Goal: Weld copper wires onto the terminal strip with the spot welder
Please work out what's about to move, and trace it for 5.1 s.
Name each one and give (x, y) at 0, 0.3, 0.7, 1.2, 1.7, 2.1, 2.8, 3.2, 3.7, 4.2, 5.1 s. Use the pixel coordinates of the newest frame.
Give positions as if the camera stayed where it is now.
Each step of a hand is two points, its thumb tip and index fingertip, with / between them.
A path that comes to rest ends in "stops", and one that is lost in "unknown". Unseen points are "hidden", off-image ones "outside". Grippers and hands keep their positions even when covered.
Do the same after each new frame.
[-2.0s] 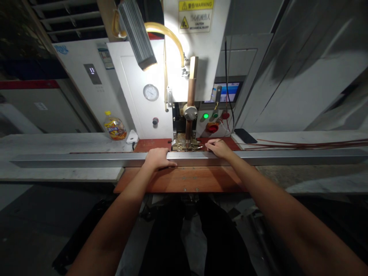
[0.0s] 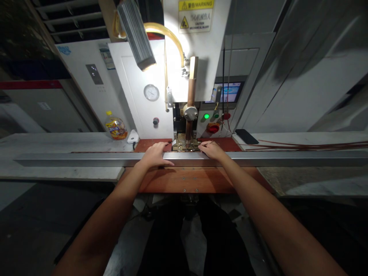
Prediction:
left hand: (172, 164)/(169, 144) (168, 166)/(162, 148) (169, 166)/(160, 155) stops

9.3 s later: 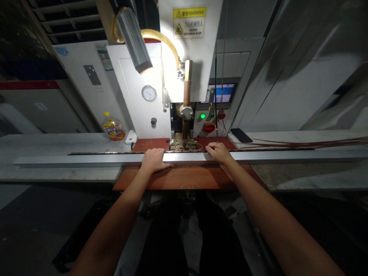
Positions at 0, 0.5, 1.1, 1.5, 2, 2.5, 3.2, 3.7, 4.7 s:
thin copper wire: (206, 146) (206, 146) (206, 146) (205, 145) (205, 145) (205, 143) (198, 144) stops
right hand: (206, 147)/(206, 153) (206, 146)/(207, 153) (207, 146)/(208, 153) (206, 146)/(208, 152) (205, 145)/(208, 152) (205, 144)/(208, 150) (197, 144)/(202, 151) (195, 145)/(200, 151) (195, 145)/(197, 151)

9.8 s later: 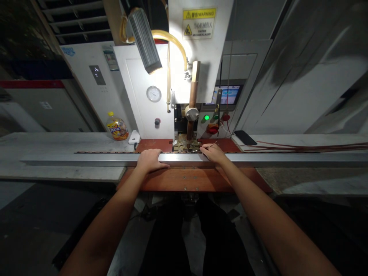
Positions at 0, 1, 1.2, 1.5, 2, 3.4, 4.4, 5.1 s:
thin copper wire: (201, 147) (202, 147) (202, 148) (203, 148) (204, 148) (206, 147) (208, 147) (209, 147)
right hand: (200, 148)/(200, 154) (201, 148)/(201, 154) (201, 148)/(201, 154) (202, 148)/(202, 154) (203, 148)/(203, 154) (205, 148)/(206, 154) (207, 148)/(209, 155) (208, 148)/(210, 155)

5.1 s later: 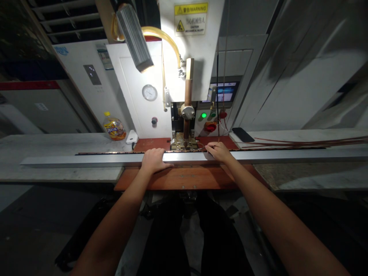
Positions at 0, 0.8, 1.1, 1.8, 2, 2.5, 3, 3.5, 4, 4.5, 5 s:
thin copper wire: (206, 146) (208, 145) (208, 145) (207, 145) (207, 145) (207, 144) (207, 143) (205, 142) (198, 143) stops
left hand: (174, 165)/(164, 155) (175, 165)/(166, 155) (176, 165)/(166, 155) (176, 164)/(166, 154) (176, 165)/(166, 155) (176, 164)/(166, 156) (176, 164)/(166, 155) (176, 164)/(165, 155) (176, 164)/(165, 155) (175, 167)/(169, 149) (168, 163)/(162, 144)
right hand: (206, 146)/(208, 153) (207, 146)/(208, 153) (207, 146)/(209, 153) (207, 145)/(210, 151) (207, 145)/(211, 152) (206, 144)/(211, 151) (207, 143)/(211, 151) (205, 142)/(208, 149) (197, 144)/(201, 150) (196, 144)/(200, 151) (196, 144)/(198, 151)

